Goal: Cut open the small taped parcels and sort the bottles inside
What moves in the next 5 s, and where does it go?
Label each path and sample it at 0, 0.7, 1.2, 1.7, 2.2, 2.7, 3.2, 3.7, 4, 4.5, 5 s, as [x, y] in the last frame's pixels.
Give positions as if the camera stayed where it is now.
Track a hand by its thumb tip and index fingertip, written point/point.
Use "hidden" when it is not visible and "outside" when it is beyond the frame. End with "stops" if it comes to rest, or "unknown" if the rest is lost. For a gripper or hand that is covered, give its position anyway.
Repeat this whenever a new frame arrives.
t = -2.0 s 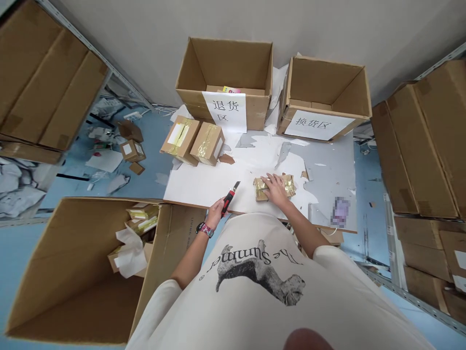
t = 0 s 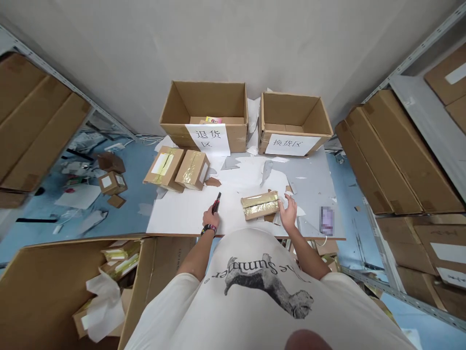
red and black utility knife: [216, 203] [213, 210] [218, 202] [213, 210] [214, 205] [241, 209] [239, 198] [241, 199] [240, 199] [266, 203] [276, 205]
small taped cardboard parcel: [260, 205] [257, 194] [252, 205] [241, 201] [241, 199] [241, 199] [241, 201] [242, 201] [242, 201] [245, 201] [249, 202]
left hand: [215, 211]/[212, 205] [241, 210]/[240, 195] [219, 211]/[221, 207] [206, 222]/[205, 220] [216, 215]/[212, 214] [233, 217]/[236, 215] [223, 196]/[222, 194] [224, 198]/[224, 200] [224, 199]/[224, 200] [226, 199]/[226, 201] [230, 200]/[229, 201]
right hand: [279, 201]/[282, 194] [280, 198]/[275, 194] [271, 205]/[266, 206] [257, 202]/[257, 200] [261, 206]/[262, 199] [240, 208]/[239, 203] [245, 201]/[239, 194] [247, 202]/[236, 197] [244, 201]/[238, 200] [269, 207]/[265, 207] [279, 210]/[270, 205]

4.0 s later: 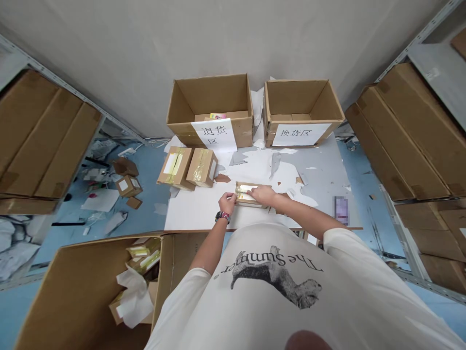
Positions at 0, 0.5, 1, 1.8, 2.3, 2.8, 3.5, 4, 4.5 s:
red and black utility knife: [252, 193] [278, 196] [289, 196] [303, 216] [297, 203] [289, 208] [286, 199] [284, 197] [282, 195]
small taped cardboard parcel: [253, 194] [256, 194] [261, 195] [268, 203] [262, 196] stops
left hand: [235, 193]/[235, 195] [237, 194]/[237, 196] [241, 194]/[241, 196] [246, 198]/[246, 201] [252, 192]/[252, 188] [265, 195]/[271, 187] [264, 193]/[270, 188] [264, 193]/[270, 188] [267, 196]/[270, 188]
right hand: [255, 195]/[249, 194] [281, 199]/[276, 199] [292, 202]/[282, 197] [305, 223]/[299, 213] [297, 208]/[293, 202] [290, 216]/[285, 206] [295, 209]/[285, 198] [294, 206]/[284, 197] [290, 205]/[281, 195]

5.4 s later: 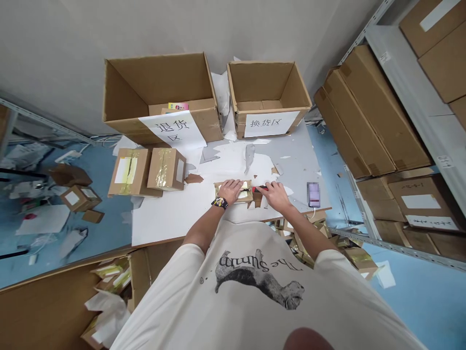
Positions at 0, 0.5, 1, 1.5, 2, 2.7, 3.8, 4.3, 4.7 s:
red and black utility knife: [258, 189] [268, 191] [266, 195] [264, 196] [263, 200] [202, 197] [188, 201] [193, 207] [192, 209]
left hand: [242, 188]/[245, 183] [242, 190]/[244, 183] [247, 201]/[246, 193] [247, 202]/[247, 195] [246, 199]/[247, 191] [202, 201]/[204, 197] [183, 199]/[191, 196] [194, 213]/[195, 202] [192, 215]/[194, 205]
right hand: [268, 194]/[257, 186] [277, 195]/[270, 188] [272, 195]/[267, 196] [268, 193]/[267, 198] [269, 196]/[270, 204] [229, 203]/[227, 190] [228, 193]/[230, 197] [229, 197]/[221, 185] [228, 192]/[222, 180]

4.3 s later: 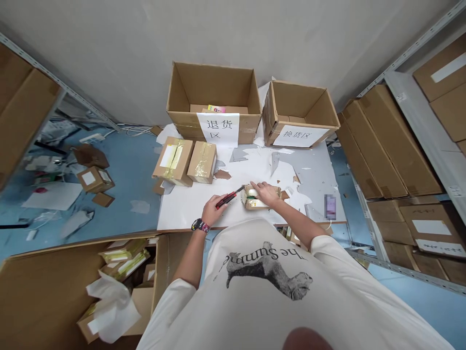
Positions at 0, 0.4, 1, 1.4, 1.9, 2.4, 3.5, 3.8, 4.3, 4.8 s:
red and black utility knife: [227, 198] [224, 201] [235, 181] [236, 181] [235, 180] [226, 175] [211, 192] stops
small taped cardboard parcel: [259, 196] [261, 193] [261, 188] [262, 188] [261, 189] [261, 188] [264, 186] [262, 191] [259, 184] [260, 180]
green and white product box: [255, 190] [255, 190] [255, 190] [255, 190] [255, 190] [255, 190] [255, 190] [256, 190] [255, 181] [288, 179]
left hand: [227, 204]/[228, 195] [223, 206]/[225, 197] [231, 184]/[238, 180] [231, 183]/[238, 179] [233, 180]/[240, 177] [222, 178]/[227, 171] [253, 188]/[262, 176] [255, 195]/[259, 179] [256, 193]/[252, 169] [255, 190]/[257, 178]
right hand: [257, 195]/[250, 183] [257, 190]/[252, 178] [260, 189]/[253, 178] [261, 185]/[254, 178] [261, 186]/[253, 179] [260, 183]/[255, 179] [265, 193]/[265, 195] [259, 197]/[255, 184] [260, 186]/[258, 176] [291, 182]/[302, 175]

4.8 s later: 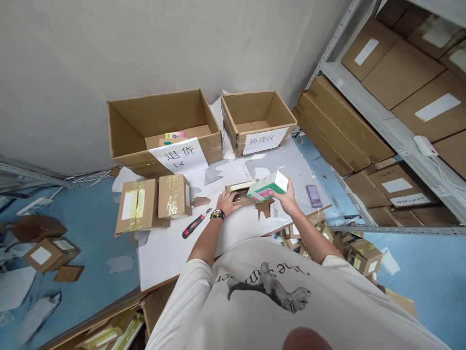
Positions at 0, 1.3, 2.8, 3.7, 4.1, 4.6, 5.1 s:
green and white product box: [267, 187] [248, 212] [252, 215] [249, 216] [252, 213] [271, 221] [271, 221]
pale green bottle: hidden hidden hidden [249, 214] [263, 196] stops
left hand: [241, 205]/[239, 193] [252, 219]/[246, 207] [251, 220]/[250, 210] [257, 220]/[247, 207] [257, 220]/[248, 204] [258, 204]/[261, 200] [256, 208]/[260, 200]
right hand: [270, 191]/[279, 180] [258, 216]/[251, 204] [256, 212]/[251, 208] [255, 218]/[249, 213] [264, 191]/[260, 178] [269, 178]/[261, 172] [267, 186]/[258, 181]

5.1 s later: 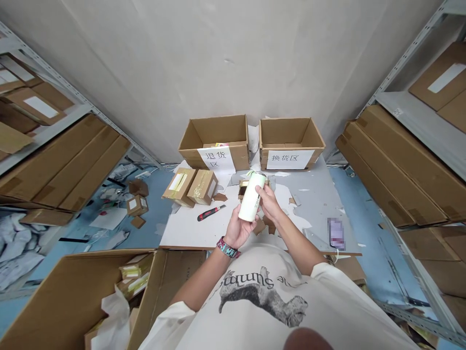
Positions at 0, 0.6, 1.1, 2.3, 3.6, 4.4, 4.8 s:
pale green bottle: [252, 197] [258, 197] [260, 205] [259, 203] [250, 219] hidden hidden
left hand: [241, 204]/[252, 202] [247, 205]/[254, 202] [250, 211]/[260, 211] [252, 224]/[246, 216] [241, 220]/[243, 220] [251, 231]/[250, 214] [251, 228]/[254, 213]
right hand: [253, 186]/[253, 184] [265, 185]/[261, 183] [270, 196]/[264, 178] [261, 204]/[265, 190] [260, 217]/[258, 216] [250, 227]/[250, 215] [250, 219]/[252, 210]

